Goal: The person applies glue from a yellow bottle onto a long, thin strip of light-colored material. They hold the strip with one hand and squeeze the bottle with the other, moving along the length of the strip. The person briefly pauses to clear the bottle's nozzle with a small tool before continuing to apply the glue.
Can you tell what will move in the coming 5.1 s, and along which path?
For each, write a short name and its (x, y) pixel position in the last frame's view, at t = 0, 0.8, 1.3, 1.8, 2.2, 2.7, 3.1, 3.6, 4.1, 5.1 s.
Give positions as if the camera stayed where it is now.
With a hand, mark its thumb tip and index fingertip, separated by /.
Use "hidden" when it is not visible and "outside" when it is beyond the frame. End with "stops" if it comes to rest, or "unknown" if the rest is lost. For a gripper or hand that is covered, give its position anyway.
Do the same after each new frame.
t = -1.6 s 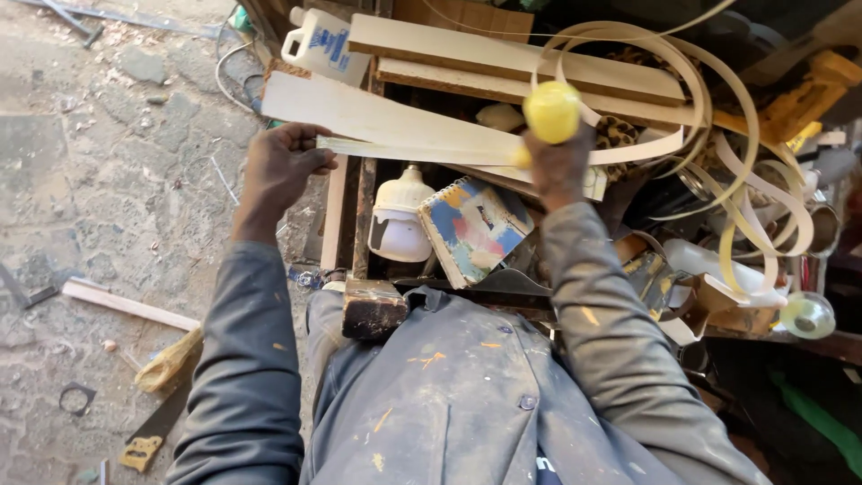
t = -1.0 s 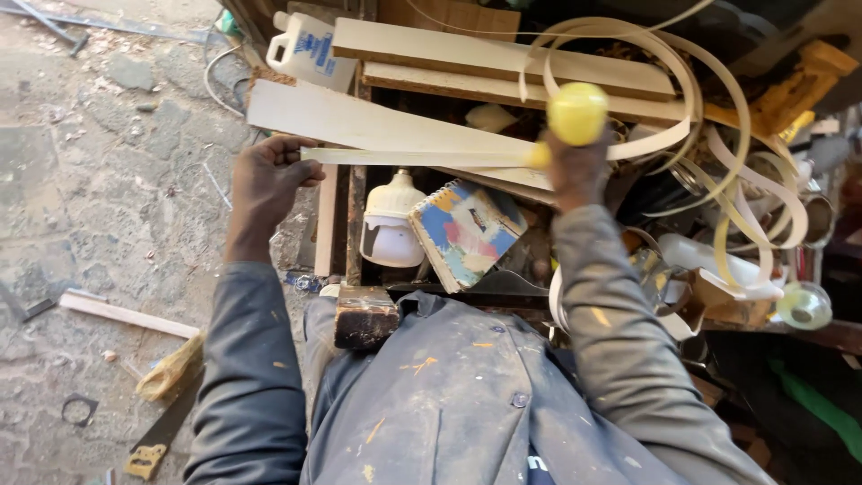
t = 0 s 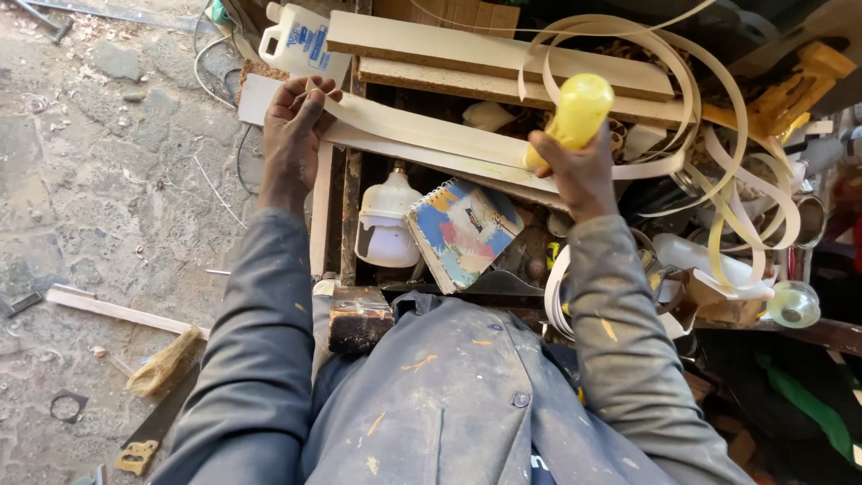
yellow glue bottle: (572, 119) (523, 132) (480, 131) (481, 130) (592, 154) (604, 157) (584, 157) (546, 159) (522, 152) (595, 163)
long cream edge-banding strip: (478, 144) (460, 145) (442, 139) (443, 137) (483, 143) (496, 144) (477, 141) (438, 139) (437, 140) (442, 145)
left hand: (321, 94)/(316, 81) (317, 98)/(311, 89) (314, 92)/(309, 82) (316, 90)/(310, 81) (320, 88)/(315, 79) (321, 88)/(314, 80) (296, 93)/(296, 82) (264, 83)/(267, 65) (265, 90)/(265, 71) (269, 91)/(267, 71)
right hand: (535, 133)/(561, 111) (499, 148)/(521, 122) (465, 153)/(483, 117) (462, 151)/(481, 118) (571, 163)/(583, 145) (584, 160)/(597, 142) (602, 147)/(601, 135) (541, 167)/(546, 148) (522, 164)/(526, 147) (569, 180)/(589, 152)

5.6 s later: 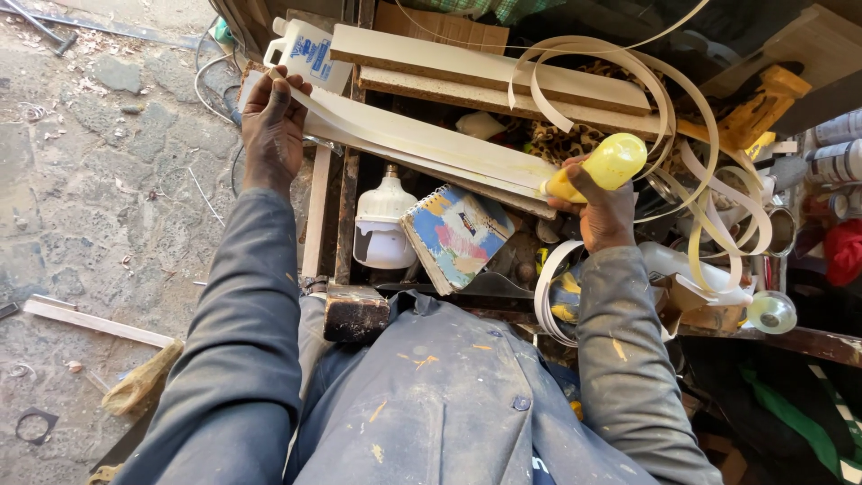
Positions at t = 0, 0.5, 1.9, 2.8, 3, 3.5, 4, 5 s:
yellow glue bottle: (599, 168) (597, 163) (556, 160) (523, 143) (486, 129) (479, 126) (567, 147) (626, 164)
right hand: (568, 169)/(575, 163) (635, 161)/(580, 153) (552, 142)/(557, 139) (502, 125)/(513, 130) (467, 115)/(482, 118) (464, 112)/(474, 116) (559, 123)/(563, 129) (665, 147)/(630, 149)

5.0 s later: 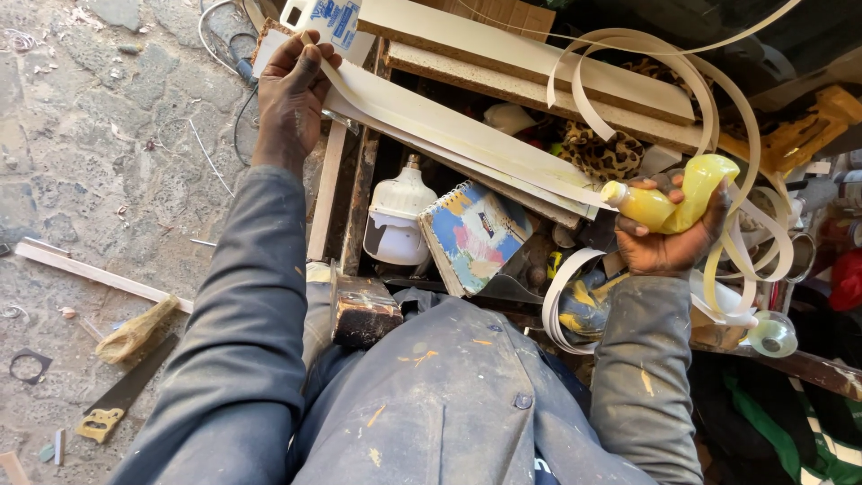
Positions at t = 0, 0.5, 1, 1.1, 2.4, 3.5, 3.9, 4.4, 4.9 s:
yellow glue bottle: (673, 199) (671, 197) (670, 196) (652, 191) (594, 154) (720, 255) (757, 311) (535, 289) (532, 279)
long cream edge-banding strip: (466, 139) (466, 138) (466, 138) (465, 140) (393, 124) (440, 142) stops
left hand: (313, 51)/(312, 35) (313, 50)/(311, 35) (311, 50)/(310, 35) (312, 51)/(311, 34) (211, 35)/(215, 10) (367, 96)/(299, 21) (521, 248)/(507, 210) (562, 272)/(545, 260) (558, 290)/(544, 247)
right hand: (722, 190)/(681, 183) (713, 182)/(679, 182) (702, 177)/(671, 183) (666, 171)/(650, 172) (593, 136)/(585, 135) (770, 269)/(717, 230) (816, 344)/(758, 292) (553, 331)/(586, 279) (555, 253)/(560, 243)

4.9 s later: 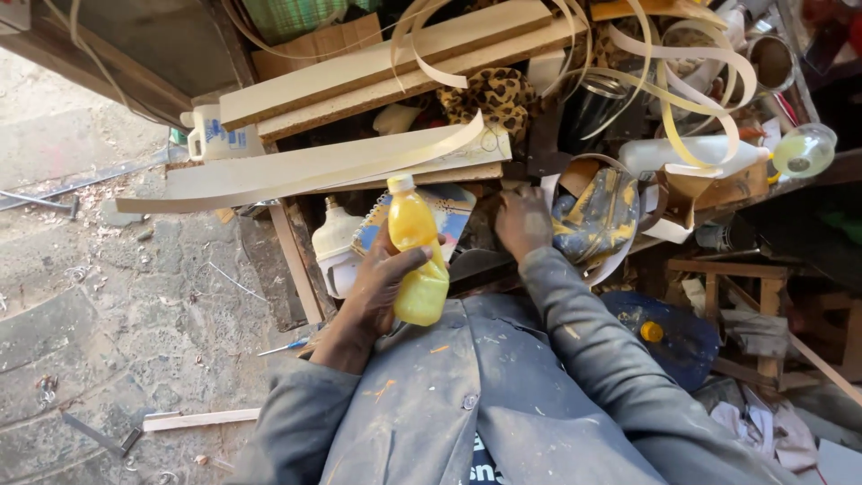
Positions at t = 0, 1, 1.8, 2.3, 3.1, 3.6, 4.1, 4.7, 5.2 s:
yellow glue bottle: (416, 253) (420, 260) (424, 267) (432, 258) (436, 265) (447, 262) (426, 233) (437, 241) (438, 241)
small metal nail: hidden hidden hidden (508, 205) (466, 254) hidden hidden (465, 233) (470, 231)
left hand: (435, 251)/(420, 219) (440, 263)/(429, 229) (452, 281)/(436, 232) (459, 284)/(448, 234) (454, 284)/(447, 244) (461, 282)/(456, 243) (444, 250)/(441, 213) (461, 257)/(456, 220) (459, 258)/(456, 218)
right hand: (499, 208)/(500, 197) (507, 181)/(505, 178) (541, 188)/(536, 186) (516, 198)/(520, 200) (469, 243)/(475, 250) (480, 244)/(486, 249) (758, 205)/(769, 213) (480, 230)/(484, 229) (483, 229)/(485, 234)

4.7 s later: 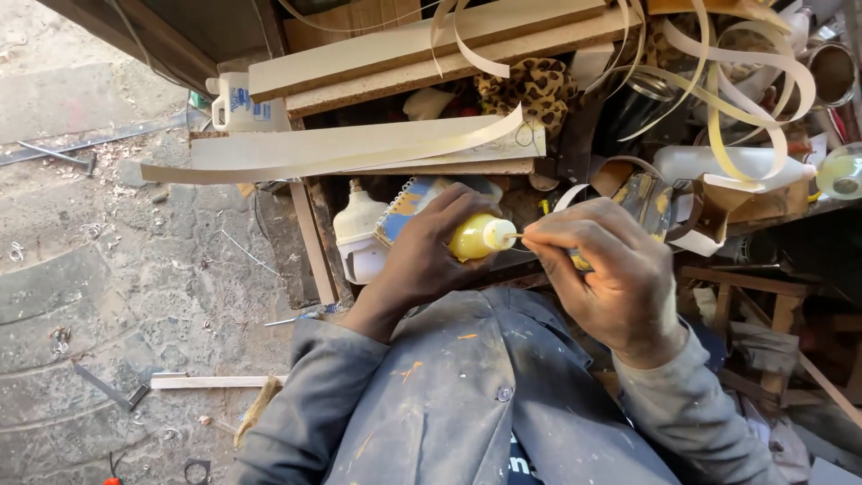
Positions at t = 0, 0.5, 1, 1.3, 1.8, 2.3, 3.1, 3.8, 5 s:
yellow glue bottle: (475, 237) (476, 237) (477, 238) (474, 239) (473, 237) (474, 233) (468, 229) (468, 231) (461, 227)
left hand: (499, 256)/(498, 217) (495, 257)/(498, 215) (492, 258)/(495, 214) (487, 260)/(493, 219) (487, 253)/(492, 210) (495, 254)/(498, 214) (488, 250)/(491, 210) (486, 249)/(489, 207) (473, 241)/(490, 207)
right hand: (532, 235)/(537, 234) (535, 233)/(538, 239) (530, 235)/(529, 242) (512, 233)/(513, 249) (519, 226)/(513, 227) (827, 312)/(825, 231) (525, 233)/(529, 232) (527, 233)/(528, 235) (540, 217)/(543, 275)

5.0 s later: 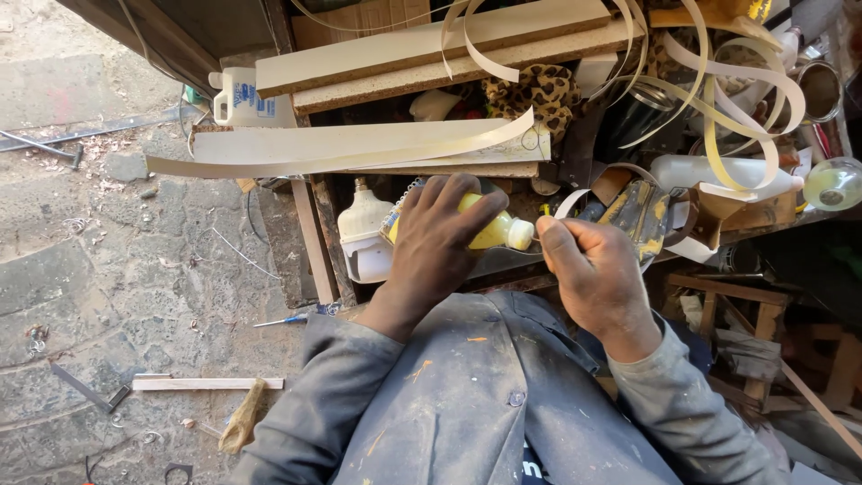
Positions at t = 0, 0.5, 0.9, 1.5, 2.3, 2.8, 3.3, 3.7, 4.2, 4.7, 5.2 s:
yellow glue bottle: (471, 224) (475, 224) (474, 224) (479, 225) (472, 222) (485, 222) (549, 192) (496, 117) (501, 115) (507, 111) (529, 109)
long cream edge-banding strip: (346, 163) (346, 163) (346, 163) (346, 163) (346, 163) (346, 163) (346, 163) (326, 164) (339, 161) (370, 157) (372, 155)
left hand: (482, 238)/(502, 204) (492, 238)/(510, 198) (485, 238)/(507, 199) (486, 240)/(506, 204) (496, 237)/(498, 202) (525, 241)/(515, 201) (459, 252)/(480, 176) (251, 163)/(220, 189) (248, 147)/(210, 133) (290, 165)/(270, 140) (297, 166)/(284, 145)
right hand: (551, 214)/(553, 271) (545, 208)/(540, 263) (531, 235)/(541, 246) (551, 233)/(546, 257) (548, 233)/(542, 212) (535, 228)/(519, 260) (576, 191)/(560, 163) (463, 139)/(501, 98) (482, 128)/(511, 92) (481, 127)/(501, 103) (518, 123)/(540, 94)

